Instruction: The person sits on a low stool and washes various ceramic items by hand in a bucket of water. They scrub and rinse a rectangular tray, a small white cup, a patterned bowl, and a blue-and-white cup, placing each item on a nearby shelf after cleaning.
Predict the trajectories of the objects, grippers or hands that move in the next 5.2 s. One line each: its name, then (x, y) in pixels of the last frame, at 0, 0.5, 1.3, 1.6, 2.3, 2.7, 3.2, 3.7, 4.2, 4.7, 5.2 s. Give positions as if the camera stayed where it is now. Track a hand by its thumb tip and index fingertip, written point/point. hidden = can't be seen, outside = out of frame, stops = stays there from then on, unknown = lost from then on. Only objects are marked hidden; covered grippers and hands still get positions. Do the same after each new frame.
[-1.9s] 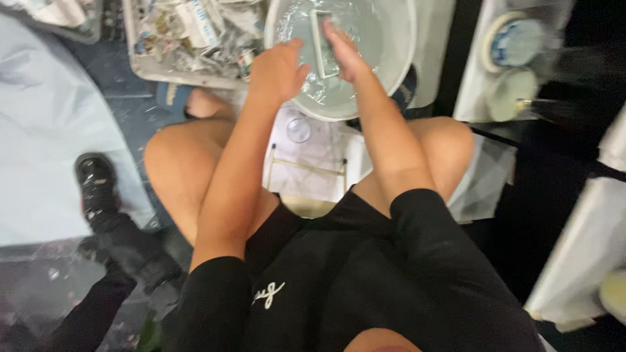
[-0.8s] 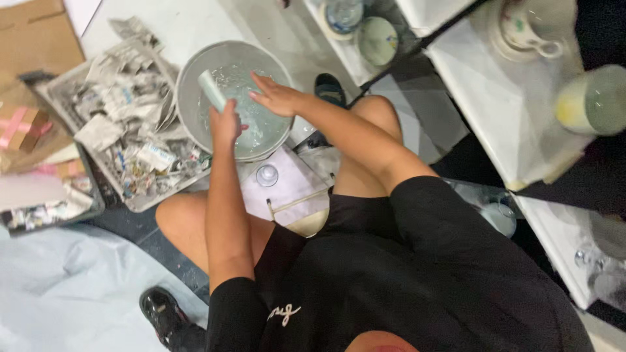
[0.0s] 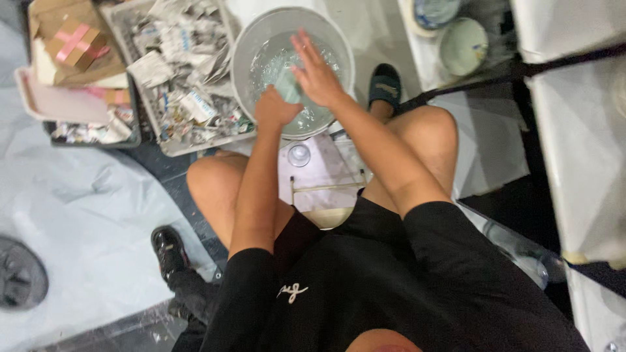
pale green rectangular divided ceramic tray: (287, 86) (281, 89) (283, 97) (284, 95) (283, 91) (281, 96) (275, 66) (285, 60) (442, 109) (578, 182) (603, 191)
left hand: (302, 107)/(269, 86) (294, 110)/(268, 88) (291, 107)/(271, 91) (291, 115)/(270, 96) (295, 113)/(274, 96) (296, 104)/(276, 91) (290, 89)/(264, 75) (278, 69)/(286, 72) (426, 122)/(404, 136) (557, 192)/(524, 196) (579, 213)/(567, 203)
right hand: (294, 68)/(296, 36) (288, 90)/(283, 65) (284, 87)/(281, 66) (285, 85)/(282, 59) (283, 84)/(281, 60) (281, 82)/(275, 63) (296, 54)/(295, 39) (311, 51)/(310, 57) (454, 122)/(450, 102) (614, 283)/outside (597, 298)/outside

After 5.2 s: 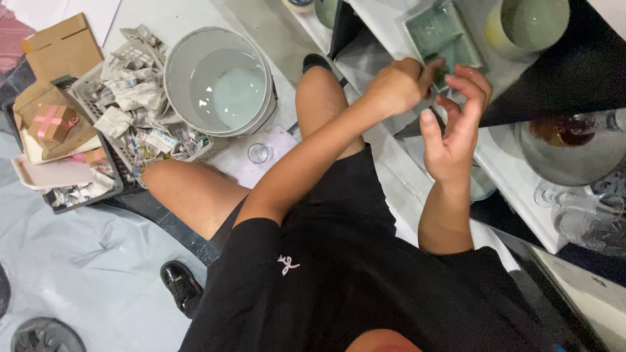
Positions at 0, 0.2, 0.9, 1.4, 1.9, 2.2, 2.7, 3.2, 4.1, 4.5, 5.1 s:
pale green rectangular divided ceramic tray: (443, 41) (444, 54) stops
tall clear ribbed drinking glass: hidden hidden outside outside (170, 49) (154, 107) (199, 92) (233, 106) (209, 109) (202, 106) (210, 108)
left hand: (434, 69)/(435, 70) (429, 79)/(420, 92) outside outside (211, 77)/(152, 25) (187, 133)/(141, 99) (197, 125)/(168, 105) (203, 122)/(190, 111) (191, 113)/(182, 106) (201, 103)/(200, 107) (225, 107)/(219, 117)
right hand: (423, 114)/(448, 86) (413, 114)/(433, 88) (317, 93)/(312, 57) (306, 101)/(301, 72) (266, 120)/(258, 85) (210, 142)/(180, 92) (208, 114)/(199, 92) (247, 114)/(239, 95) (232, 126)/(218, 103) (216, 127)/(205, 99) (218, 127)/(207, 104)

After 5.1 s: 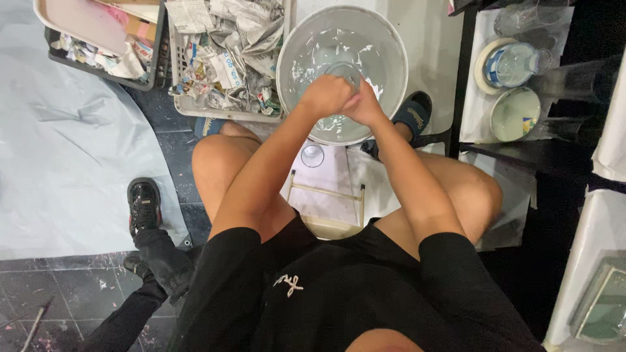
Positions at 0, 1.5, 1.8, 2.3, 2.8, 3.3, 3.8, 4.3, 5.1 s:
tall clear ribbed drinking glass: (342, 82) (344, 85) (335, 75) (341, 62) (345, 81) (345, 80) (342, 80) (338, 71) (351, 72)
left hand: (358, 99)/(340, 97) (338, 95)/(331, 80) (338, 97)/(333, 80) (335, 77)/(332, 67) (364, 84)/(345, 91) (367, 89)/(346, 88) (365, 98)/(340, 95) (368, 94)/(341, 84) (328, 78)/(323, 67)
right hand: (332, 107)/(341, 73) (336, 80)/(339, 87) (331, 88)/(347, 82) (333, 85)/(359, 52) (336, 96)/(352, 74) (329, 104)/(346, 72) (329, 110)/(340, 73) (330, 95)/(345, 64) (341, 93)/(363, 66)

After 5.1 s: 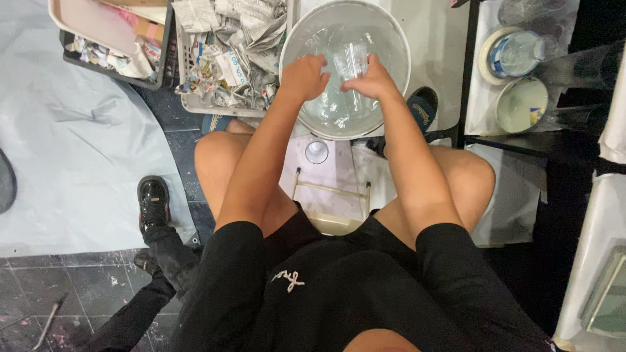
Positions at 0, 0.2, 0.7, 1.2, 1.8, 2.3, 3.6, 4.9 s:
tall clear ribbed drinking glass: (352, 68) (345, 72) (355, 79) (363, 69) (343, 72) (339, 81) (340, 71) (334, 72)
left hand: (329, 74)/(323, 64) (326, 88)/(320, 75) (335, 89)/(330, 80) (348, 104)/(337, 82) (346, 109)/(336, 93) (348, 107)/(343, 92) (356, 69)/(346, 74) (335, 55)/(333, 46)
right hand: (342, 89)/(364, 62) (342, 90)/(354, 79) (353, 95)/(366, 73) (347, 78)/(361, 71) (338, 77)/(345, 74) (340, 97)/(349, 76) (328, 90)/(340, 67) (322, 93)/(348, 56)

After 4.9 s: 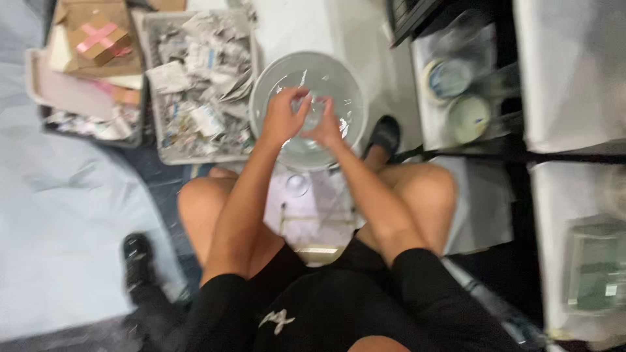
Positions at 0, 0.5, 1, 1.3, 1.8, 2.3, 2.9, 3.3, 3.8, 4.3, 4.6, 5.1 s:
tall clear ribbed drinking glass: (310, 110) (317, 100) (310, 104) (308, 112) (310, 106) (328, 91) (324, 115) (323, 120) (311, 112) (313, 112) (317, 102) (310, 105)
left hand: (309, 97)/(306, 89) (292, 119)/(290, 110) (323, 124)/(309, 119) (321, 138)/(318, 125) (314, 142)/(309, 126) (317, 129)/(314, 114) (346, 127)/(325, 126) (344, 138)/(325, 132) (338, 120)/(320, 121) (332, 117)/(319, 119) (307, 93)/(306, 91) (307, 114)/(307, 123)
right hand: (301, 129)/(322, 94) (317, 104)/(322, 92) (323, 91)/(311, 107) (314, 96)/(306, 113) (302, 113)/(310, 114) (313, 106)/(324, 86) (317, 131)/(328, 106) (314, 143)/(319, 121) (307, 128)/(316, 109) (305, 129)/(316, 111) (302, 123)/(326, 98) (314, 95)/(305, 104)

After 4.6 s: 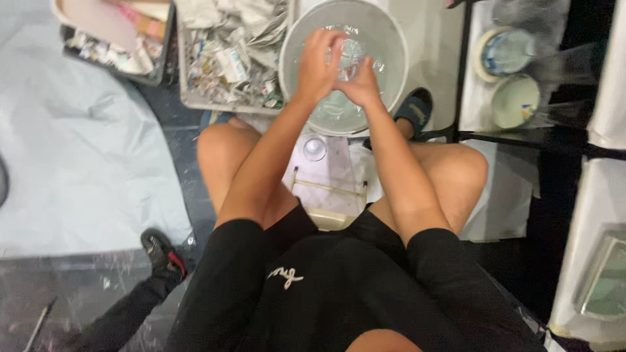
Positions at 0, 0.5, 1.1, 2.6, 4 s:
tall clear ribbed drinking glass: (348, 59) (339, 63) (345, 48) (331, 43) outside
left hand: (339, 44)/(339, 42) (336, 71)/(333, 83) (350, 67)/(342, 74) (340, 75)/(324, 54) (475, 163)/(507, 153)
right hand: (328, 82)/(357, 56) (344, 52)/(333, 63) (350, 49)/(347, 48) (351, 36)/(375, 13) outside

